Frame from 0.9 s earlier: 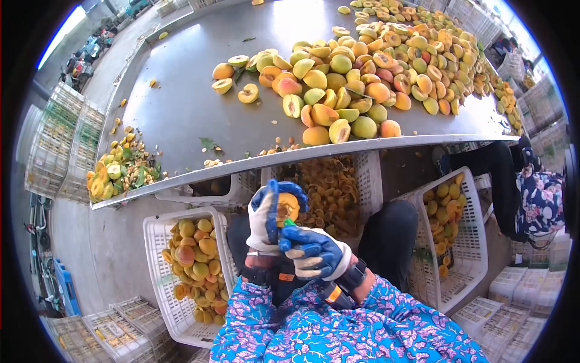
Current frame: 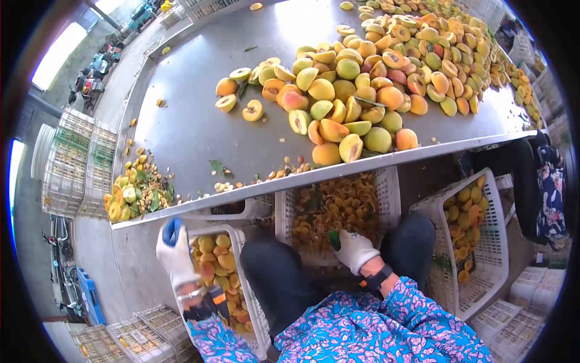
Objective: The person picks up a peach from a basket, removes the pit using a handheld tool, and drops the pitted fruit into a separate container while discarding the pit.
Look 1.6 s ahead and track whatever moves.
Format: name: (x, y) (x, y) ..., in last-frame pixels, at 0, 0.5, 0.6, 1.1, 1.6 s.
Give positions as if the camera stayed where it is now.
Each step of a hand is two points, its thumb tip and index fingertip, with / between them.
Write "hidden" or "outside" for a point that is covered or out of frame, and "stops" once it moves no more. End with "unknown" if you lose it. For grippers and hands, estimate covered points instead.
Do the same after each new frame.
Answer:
yellow peach half: (253, 111) (261, 106) (260, 115) (291, 232) (278, 237)
green-handled pitting tool: (334, 240) (335, 240) (336, 240) (311, 215) (301, 242)
left hand: (183, 226)/(175, 219) (268, 108)/(252, 103) (264, 115)/(253, 112) (273, 227)/(279, 221) (249, 221)/(272, 212)
right hand: (334, 243)/(342, 242) (333, 245)/(341, 242) (333, 243)/(341, 239) (297, 232)/(299, 224) (298, 257)/(310, 246)

